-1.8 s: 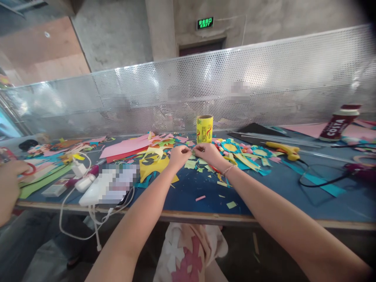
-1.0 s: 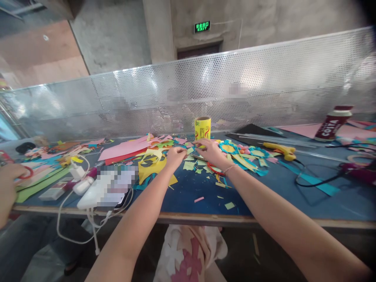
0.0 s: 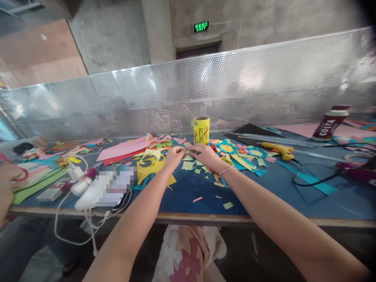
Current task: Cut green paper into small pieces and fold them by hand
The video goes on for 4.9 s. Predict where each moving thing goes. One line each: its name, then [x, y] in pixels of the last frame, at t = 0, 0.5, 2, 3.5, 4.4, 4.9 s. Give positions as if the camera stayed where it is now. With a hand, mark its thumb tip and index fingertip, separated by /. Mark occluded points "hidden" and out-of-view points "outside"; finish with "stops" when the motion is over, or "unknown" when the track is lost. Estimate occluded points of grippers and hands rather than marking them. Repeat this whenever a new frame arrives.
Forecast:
right hand: [190, 153]/[185, 150] [190, 153]/[185, 150] [191, 150]/[190, 148] [192, 149]/[190, 146] [194, 146]/[191, 146] [194, 146]/[194, 146]

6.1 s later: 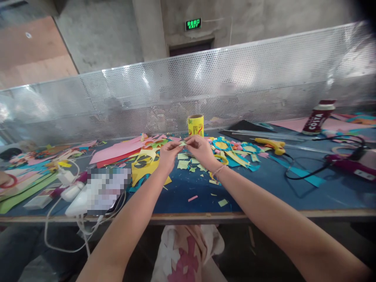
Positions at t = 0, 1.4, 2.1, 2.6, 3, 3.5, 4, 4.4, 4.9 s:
left hand: [184, 146]/[180, 144] [182, 144]/[181, 143] [182, 143]/[180, 142] [182, 144]/[178, 142] [181, 145]/[179, 141] [182, 145]/[179, 141] [182, 143]/[178, 140] [181, 142]/[176, 138] [181, 142]/[174, 140]

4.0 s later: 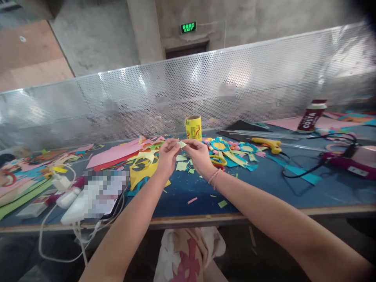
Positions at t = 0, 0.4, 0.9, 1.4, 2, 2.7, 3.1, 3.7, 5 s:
left hand: [180, 145]/[176, 142] [179, 144]/[174, 140] [179, 144]/[171, 142] [180, 144]/[174, 140] [178, 143]/[174, 142] [180, 145]/[178, 143] [180, 146]/[179, 144] [181, 148]/[179, 146] [185, 149]/[179, 148]

